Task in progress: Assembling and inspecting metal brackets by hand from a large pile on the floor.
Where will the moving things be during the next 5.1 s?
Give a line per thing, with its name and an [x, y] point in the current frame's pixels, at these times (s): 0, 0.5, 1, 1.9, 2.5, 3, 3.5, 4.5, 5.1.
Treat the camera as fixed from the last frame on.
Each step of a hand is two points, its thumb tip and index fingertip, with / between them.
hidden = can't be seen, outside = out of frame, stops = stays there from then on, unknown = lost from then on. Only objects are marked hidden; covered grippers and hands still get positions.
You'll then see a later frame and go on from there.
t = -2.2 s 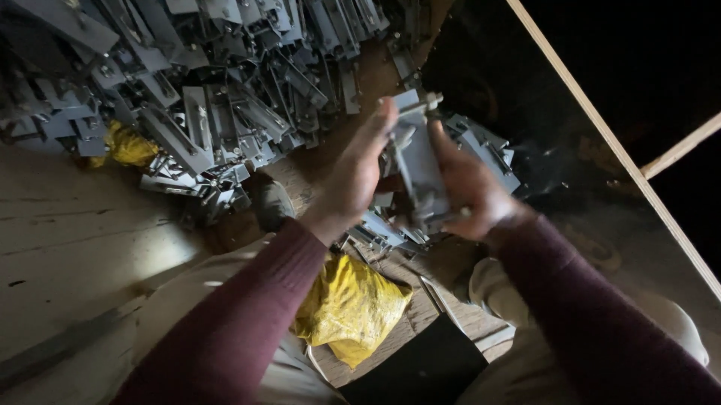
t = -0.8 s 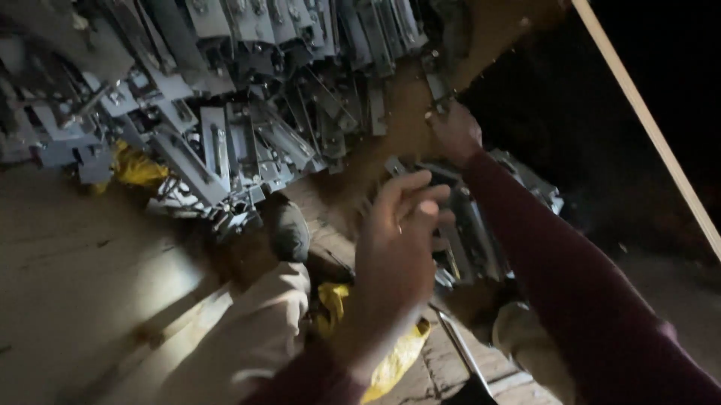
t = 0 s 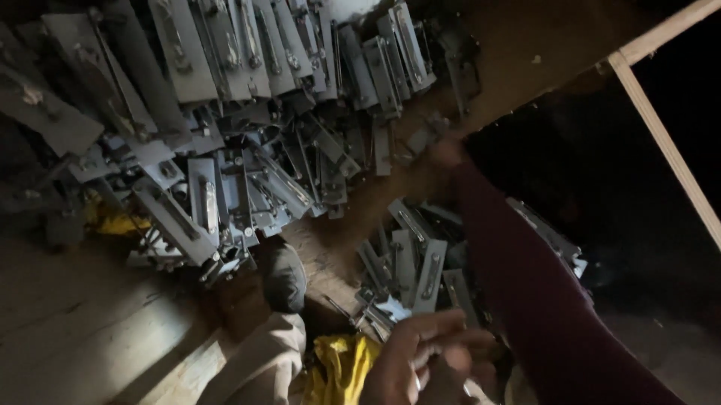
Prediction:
gray metal bracket with bolts: [421, 138] [426, 125] [429, 117] outside outside outside hidden outside hidden
left hand: [456, 341]/[463, 323] [465, 319]/[471, 310] [463, 303]/[466, 293] [503, 316]/[486, 237] [528, 317]/[501, 242] [487, 308]/[504, 279] [523, 326]/[531, 348] [515, 312]/[512, 334] [490, 308]/[496, 319]
right hand: [456, 144]/[447, 123] [431, 146]/[416, 128] [436, 143]/[435, 134] [499, 360]/[482, 312] [553, 332]/[561, 280] [558, 321]/[561, 293] [583, 335]/[566, 320] [598, 334]/[565, 349] [640, 324]/[578, 388]

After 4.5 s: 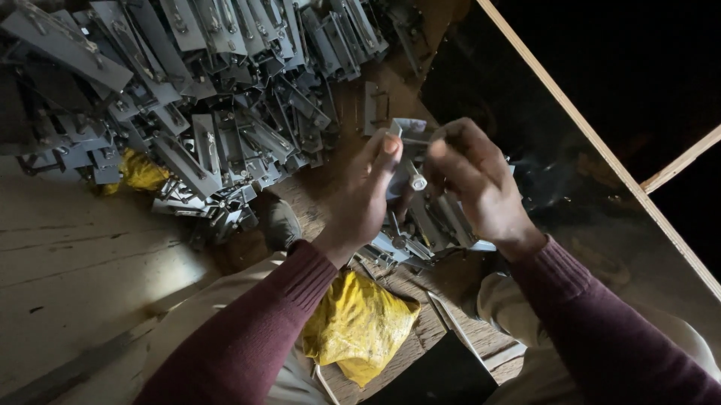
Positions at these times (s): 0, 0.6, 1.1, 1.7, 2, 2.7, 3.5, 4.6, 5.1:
gray metal bracket with bolts: [406, 163] [408, 161] [352, 153] [356, 152] [360, 155] [364, 154] [358, 157] [376, 146] [385, 146]
left hand: [392, 139]/[408, 173] [378, 140]/[401, 170] [296, 108]/[358, 125] [306, 107]/[370, 122] [307, 110]/[371, 125] [314, 108]/[376, 128] [342, 108]/[353, 109] [407, 133]/[377, 134] [421, 139]/[387, 132]
right hand: [436, 140]/[430, 164] [456, 126]/[439, 184] [399, 209]/[398, 188] [398, 201]/[400, 193] [399, 199]/[401, 198] [398, 194]/[415, 215] [398, 186]/[408, 178] [410, 151]/[419, 146] [429, 132]/[420, 179]

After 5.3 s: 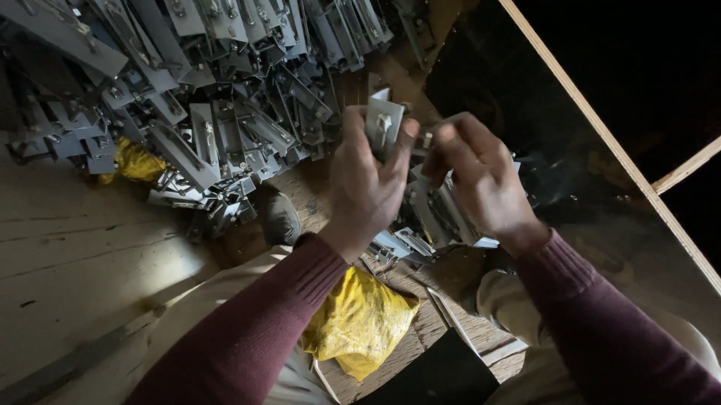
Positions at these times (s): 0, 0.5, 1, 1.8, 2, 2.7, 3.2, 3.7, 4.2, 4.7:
gray metal bracket with bolts: [384, 137] [354, 135] [357, 133] [361, 135] [362, 136] [372, 133] [396, 140] [422, 149] [371, 156] [375, 158]
left hand: [418, 125]/[384, 122] [385, 105]/[359, 116] [388, 104]/[365, 119] [395, 109]/[366, 116] [397, 111]/[371, 119] [404, 125]/[381, 121] [437, 141]/[408, 131] [421, 127]/[428, 131] [370, 103]/[372, 103] [360, 107]/[369, 102]
right hand: [436, 134]/[421, 149] [407, 182]/[417, 194] [408, 170]/[413, 210] [410, 178]/[415, 199] [410, 174]/[414, 204] [411, 151]/[432, 127] [442, 124]/[440, 175] [454, 121]/[437, 169] [417, 199]/[409, 170] [415, 202]/[419, 184]

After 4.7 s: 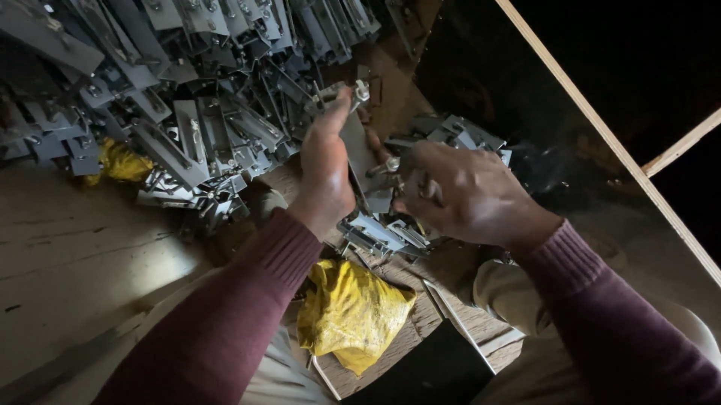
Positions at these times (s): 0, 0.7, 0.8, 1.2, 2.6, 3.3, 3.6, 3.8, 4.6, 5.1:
gray metal bracket with bolts: [360, 150] [391, 167] [402, 176] [413, 199] hidden hidden hidden hidden hidden hidden
gray metal bracket with bolts: [364, 77] [364, 77] [364, 77] [364, 77] [371, 94] [361, 129] [406, 154] [391, 164] [380, 193] [385, 198]
left hand: [343, 98]/[354, 93] [413, 174]/[396, 175] [430, 194]/[415, 191] [441, 232]/[424, 239] [379, 176]/[391, 181] [342, 91]/[344, 114] [443, 147]/[406, 137] [427, 143]/[399, 141] [391, 146]/[401, 149] [411, 155]/[408, 151]
right hand: [403, 194]/[407, 175] [440, 128]/[440, 138] [434, 134]/[439, 134] [429, 138]/[438, 130] [389, 87]/[382, 84] [377, 117]/[362, 102] [409, 176]/[410, 157] [403, 205]/[393, 183] [417, 165]/[418, 163] [428, 152]/[427, 163]

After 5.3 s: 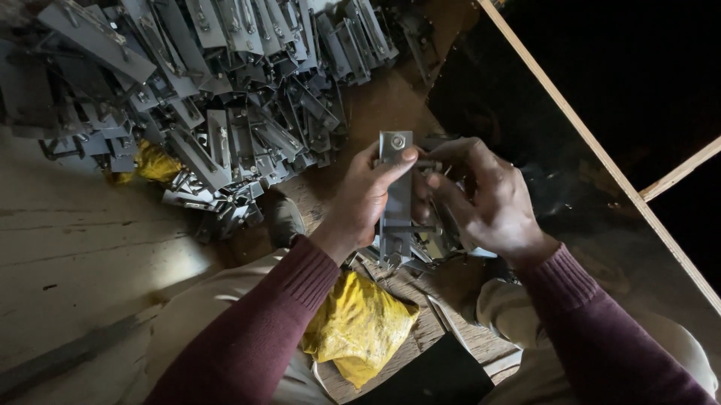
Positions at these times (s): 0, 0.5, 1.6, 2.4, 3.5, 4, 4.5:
gray metal bracket with bolts: [397, 194] [401, 198] [376, 184] [376, 184] [390, 189] [408, 182] [394, 177]
left hand: [427, 154]/[425, 156] [420, 163]/[428, 163] [377, 135]/[385, 138] [375, 134]/[386, 137] [408, 153]/[417, 156] [432, 168]/[429, 169] [415, 181]/[392, 154]
right hand: [432, 165]/[435, 163] [439, 164]/[435, 193] [415, 204]/[421, 205] [417, 206]/[421, 210] [425, 177]/[435, 151] [445, 160]/[439, 187] [421, 173]/[431, 164]

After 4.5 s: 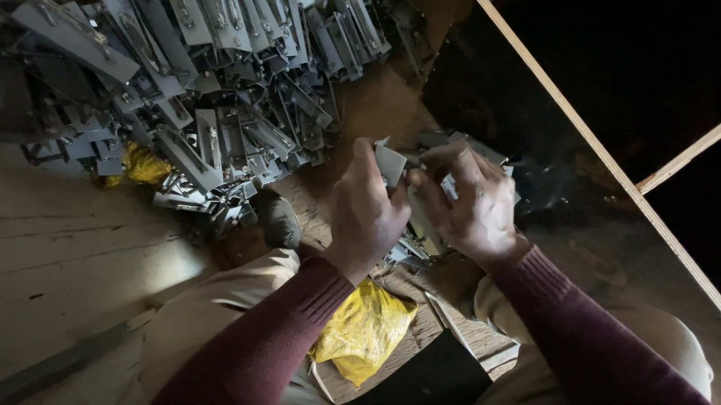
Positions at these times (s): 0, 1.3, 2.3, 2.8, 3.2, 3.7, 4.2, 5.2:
gray metal bracket with bolts: [389, 175] [395, 178] [340, 168] [341, 167] [341, 166] [341, 166] [353, 169] [415, 193]
left hand: [410, 179]/[385, 152] [413, 183]/[383, 144] [356, 148]/[341, 147] [358, 148]/[343, 148] [358, 149]/[340, 146] [362, 148]/[344, 145] [373, 152]/[352, 145] [397, 160]/[432, 149]
right hand: [415, 172]/[426, 162] [432, 157]/[413, 201] [385, 217]/[402, 236] [388, 219]/[398, 224] [387, 220]/[398, 230] [386, 219]/[397, 236] [396, 201]/[406, 225] [447, 169]/[401, 189]

